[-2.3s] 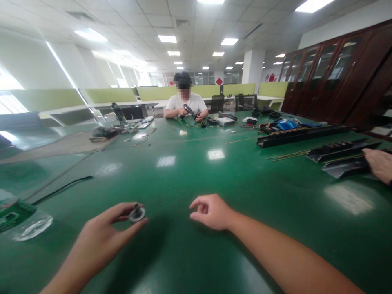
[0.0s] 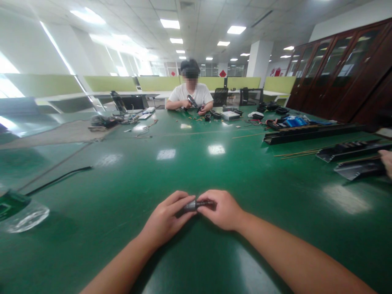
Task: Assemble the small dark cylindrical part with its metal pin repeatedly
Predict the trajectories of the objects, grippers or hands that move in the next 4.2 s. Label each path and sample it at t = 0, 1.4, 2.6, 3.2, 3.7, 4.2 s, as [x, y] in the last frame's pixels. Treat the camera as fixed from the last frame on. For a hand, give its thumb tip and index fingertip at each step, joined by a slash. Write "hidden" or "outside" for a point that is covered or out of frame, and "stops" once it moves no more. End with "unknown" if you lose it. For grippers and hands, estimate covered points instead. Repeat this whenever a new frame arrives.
small dark and silver cylindrical part: [190, 206] [190, 205] [180, 195] hidden hidden hidden
left hand: [192, 211]/[197, 199] [191, 210]/[195, 198] [183, 202]/[182, 191] unknown
right hand: [200, 210]/[197, 205] [201, 210]/[199, 205] [204, 201]/[205, 199] [202, 204]/[202, 201] [201, 206]/[202, 203] [200, 208]/[201, 205]

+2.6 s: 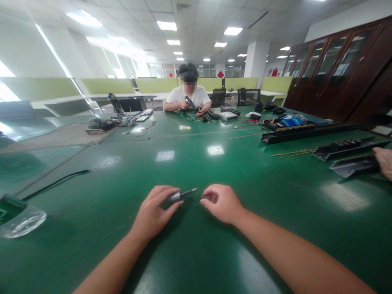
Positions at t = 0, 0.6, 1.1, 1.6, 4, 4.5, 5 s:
small dark metal pin: [206, 197] [203, 200] [202, 202] [201, 203] hidden hidden hidden
right hand: [202, 201]/[203, 200] [200, 205]/[200, 202] [199, 207]/[200, 204] [198, 209]/[199, 206] [204, 208]/[198, 201] [207, 203]/[202, 196] [207, 203]/[202, 194]

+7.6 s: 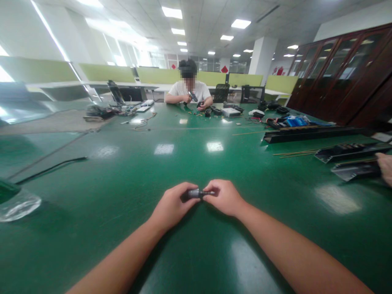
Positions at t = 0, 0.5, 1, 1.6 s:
left hand: [197, 199]/[197, 191] [196, 197]/[196, 189] [195, 194]/[194, 185] [193, 192]/[192, 184]
right hand: [205, 197]/[204, 195] [204, 196]/[204, 193] [205, 192]/[206, 190] [205, 190]/[206, 187]

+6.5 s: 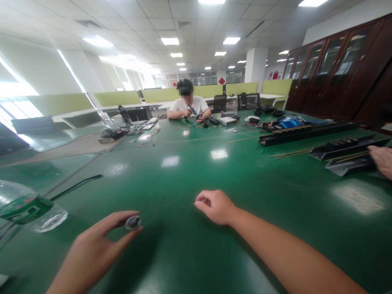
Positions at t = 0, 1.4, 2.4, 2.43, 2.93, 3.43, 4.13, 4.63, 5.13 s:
small dark and silver cylindrical part: hidden [190, 206] [188, 205] [188, 205] [186, 203] [182, 200] [127, 197] hidden hidden
right hand: [197, 204]/[197, 204] [198, 209]/[195, 206] [198, 208]/[196, 205] [198, 208]/[196, 205] [198, 204]/[198, 202] [200, 201]/[200, 199] [201, 194]/[200, 196] [200, 197]/[200, 197] [197, 204]/[198, 201]

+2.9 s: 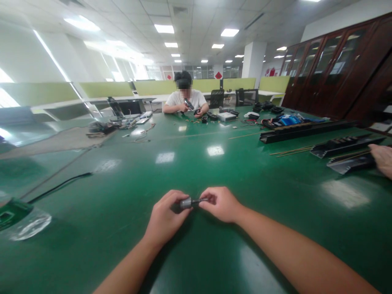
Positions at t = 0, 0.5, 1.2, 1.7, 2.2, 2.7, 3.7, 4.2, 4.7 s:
small dark and silver cylindrical part: [187, 203] [183, 200] [121, 199] hidden hidden hidden hidden hidden hidden
left hand: [189, 206]/[188, 201] [186, 203]/[185, 198] [130, 201]/[132, 197] unknown
right hand: [200, 205]/[200, 202] [202, 202]/[202, 199] [203, 194]/[202, 195] [202, 196]/[202, 197] [199, 204]/[201, 202] [196, 213]/[199, 209] [197, 217]/[200, 214] [197, 217]/[199, 215] [198, 220]/[199, 217]

